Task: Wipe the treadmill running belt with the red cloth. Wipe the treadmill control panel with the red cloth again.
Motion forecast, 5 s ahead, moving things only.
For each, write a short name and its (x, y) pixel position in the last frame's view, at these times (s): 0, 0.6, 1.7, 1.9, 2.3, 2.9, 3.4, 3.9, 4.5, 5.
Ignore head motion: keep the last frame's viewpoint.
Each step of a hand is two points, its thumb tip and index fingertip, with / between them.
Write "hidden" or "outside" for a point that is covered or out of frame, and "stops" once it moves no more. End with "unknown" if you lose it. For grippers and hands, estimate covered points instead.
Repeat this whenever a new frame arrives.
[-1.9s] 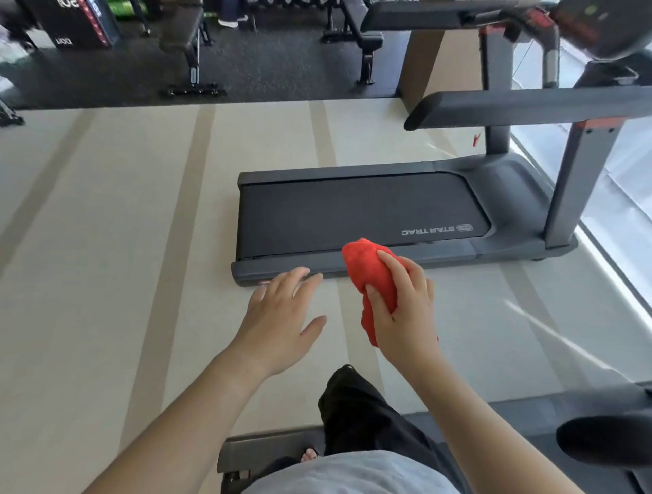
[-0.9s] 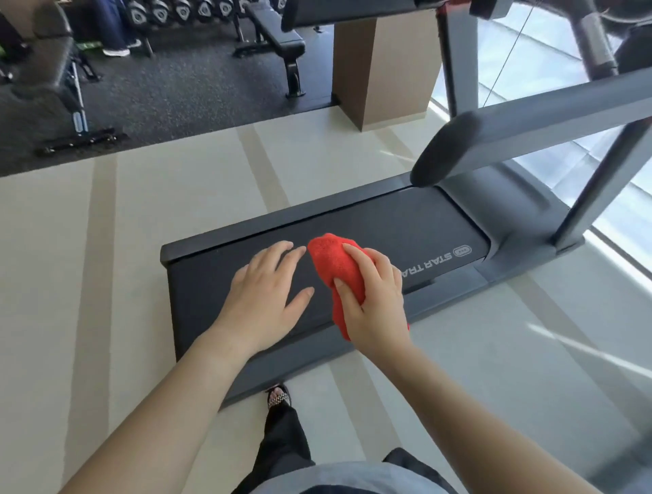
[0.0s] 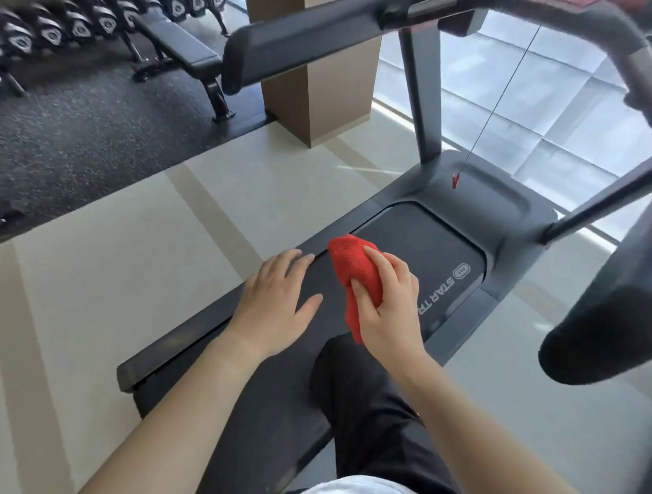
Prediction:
red cloth: (357, 275) (427, 91) outside outside outside outside outside outside outside outside
left hand: (320, 291)/(310, 249) (401, 81)/(399, 59) outside outside outside outside outside outside outside outside
right hand: (358, 278)/(364, 246) (427, 93)/(440, 73) outside outside outside outside outside outside outside outside

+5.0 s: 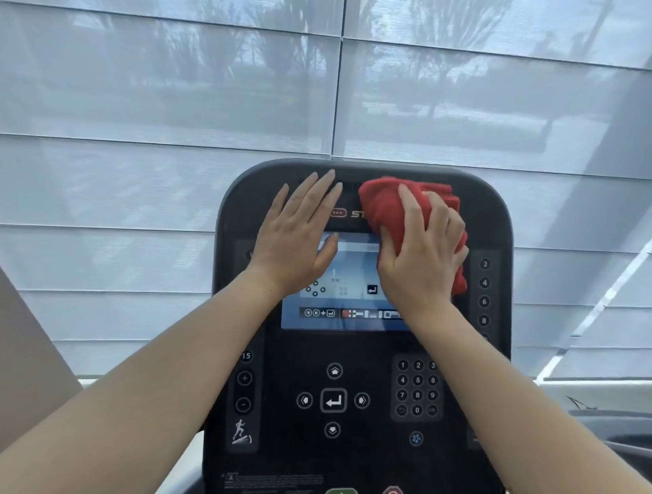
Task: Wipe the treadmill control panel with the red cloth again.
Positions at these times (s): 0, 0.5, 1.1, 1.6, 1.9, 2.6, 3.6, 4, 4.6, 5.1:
red cloth: (413, 224) (439, 236) (441, 208) (500, 212) (487, 234) (485, 291) (497, 302) (473, 319) (384, 289) (366, 299)
left hand: (334, 232)/(334, 185) (365, 210)/(357, 164) (363, 212)/(356, 165) (406, 219)/(405, 179) (405, 217)/(408, 179) (404, 219)/(407, 180) (405, 272)/(409, 230) (392, 299)/(396, 258) (294, 292)/(297, 248) (284, 305)/(291, 260)
right hand: (386, 228)/(404, 189) (410, 241)/(428, 202) (412, 215)/(428, 174) (477, 207)/(504, 172) (458, 241)/(480, 204) (457, 298)/(473, 259) (472, 309)/(494, 272) (444, 323)/(461, 285) (356, 304)/(367, 261) (340, 310)/(350, 268)

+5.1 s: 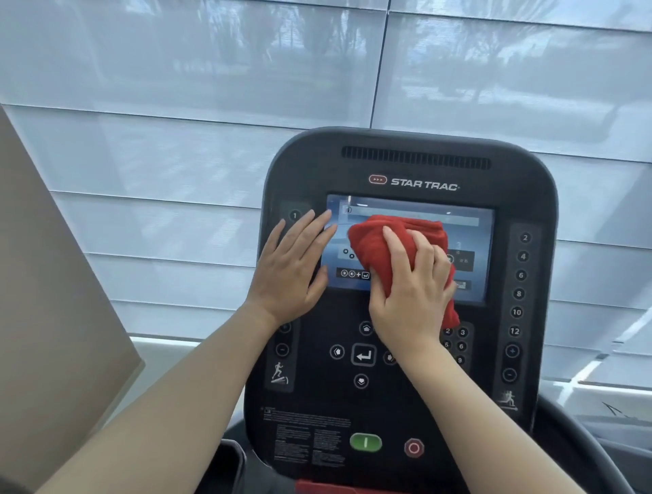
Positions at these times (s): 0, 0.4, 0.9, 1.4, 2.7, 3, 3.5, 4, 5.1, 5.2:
red cloth: (401, 261) (382, 274) (351, 243) (341, 227) (316, 270) (314, 322) (333, 347) (360, 340) (442, 371) (434, 393)
left hand: (322, 263)/(332, 221) (309, 284)/(320, 242) (284, 263)/(280, 219) (282, 265)/(281, 219) (273, 288)/(264, 241) (244, 294)/(252, 251) (294, 230)/(306, 200) (293, 231)/(305, 200) (330, 366)/(330, 319) (344, 379)/(343, 331)
right hand: (375, 270)/(388, 230) (357, 282)/(369, 243) (328, 255)/(340, 217) (317, 237)/(330, 197) (295, 284)/(304, 243) (289, 340)/(296, 297) (308, 364)/(319, 323) (336, 350)/(356, 313) (414, 380)/(431, 343) (410, 410)/(419, 369)

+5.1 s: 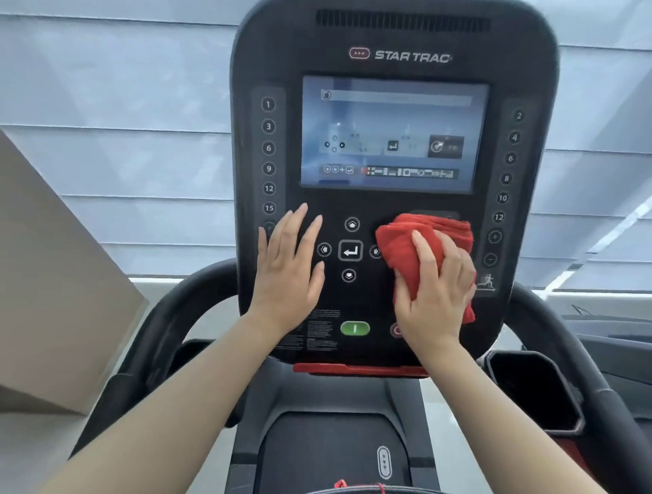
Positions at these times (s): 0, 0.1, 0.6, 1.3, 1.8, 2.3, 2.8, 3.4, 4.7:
red cloth: (427, 258) (418, 279) (463, 284) (496, 279) (529, 158) (470, 304) (375, 320) (309, 324) (382, 180)
left hand: (318, 263)/(316, 219) (333, 274)/(329, 230) (376, 324)/(364, 279) (404, 324)/(389, 280) (421, 247)/(415, 201) (370, 321)/(371, 279) (304, 359)/(291, 318) (228, 375)/(219, 336) (296, 208)/(289, 158)
right hand: (399, 269)/(416, 233) (396, 297)/(404, 258) (438, 298)/(450, 263) (469, 291)/(489, 255) (500, 168)/(521, 123) (449, 327)/(453, 289) (357, 347)/(346, 312) (296, 356)/(272, 324) (354, 188)/(370, 146)

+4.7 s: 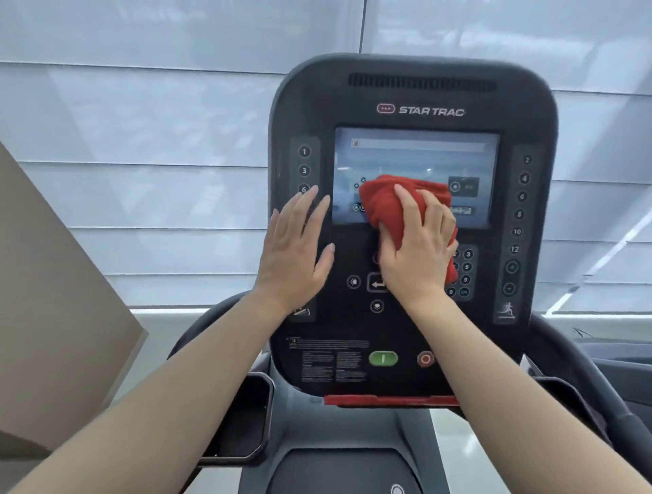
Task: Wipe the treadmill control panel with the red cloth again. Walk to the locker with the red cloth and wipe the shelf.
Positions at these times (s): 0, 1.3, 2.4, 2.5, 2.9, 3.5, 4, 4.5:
red cloth: (410, 218) (493, 284) outside outside hidden hidden hidden hidden
left hand: (330, 244)/(324, 198) (424, 281)/(411, 236) outside outside unknown
right hand: (383, 225)/(398, 188) (464, 292)/(481, 255) outside outside unknown

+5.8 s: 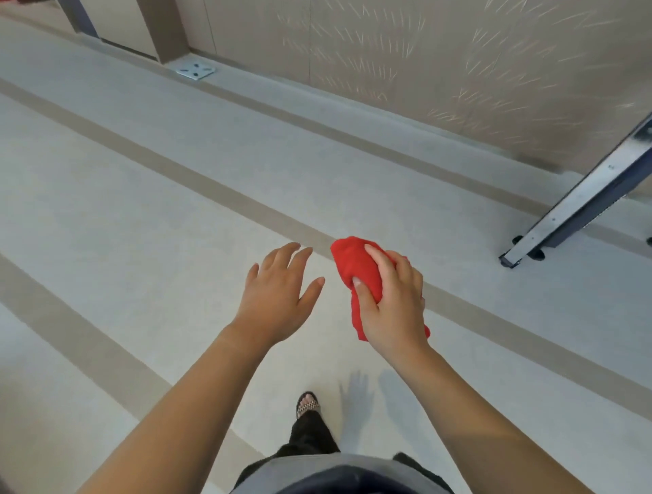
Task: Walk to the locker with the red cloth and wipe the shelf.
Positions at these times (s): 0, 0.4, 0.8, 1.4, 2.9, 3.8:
red cloth: (368, 281) (374, 159) (352, 75) (267, 16) outside outside
left hand: (321, 276)/(308, 248) (342, 151)/(335, 148) (331, 67)/(323, 70) (250, 3)/(244, 8) outside outside
right hand: (359, 277)/(368, 245) (371, 154)/(380, 139) (349, 69)/(353, 63) (265, 14)/(265, 4) outside outside

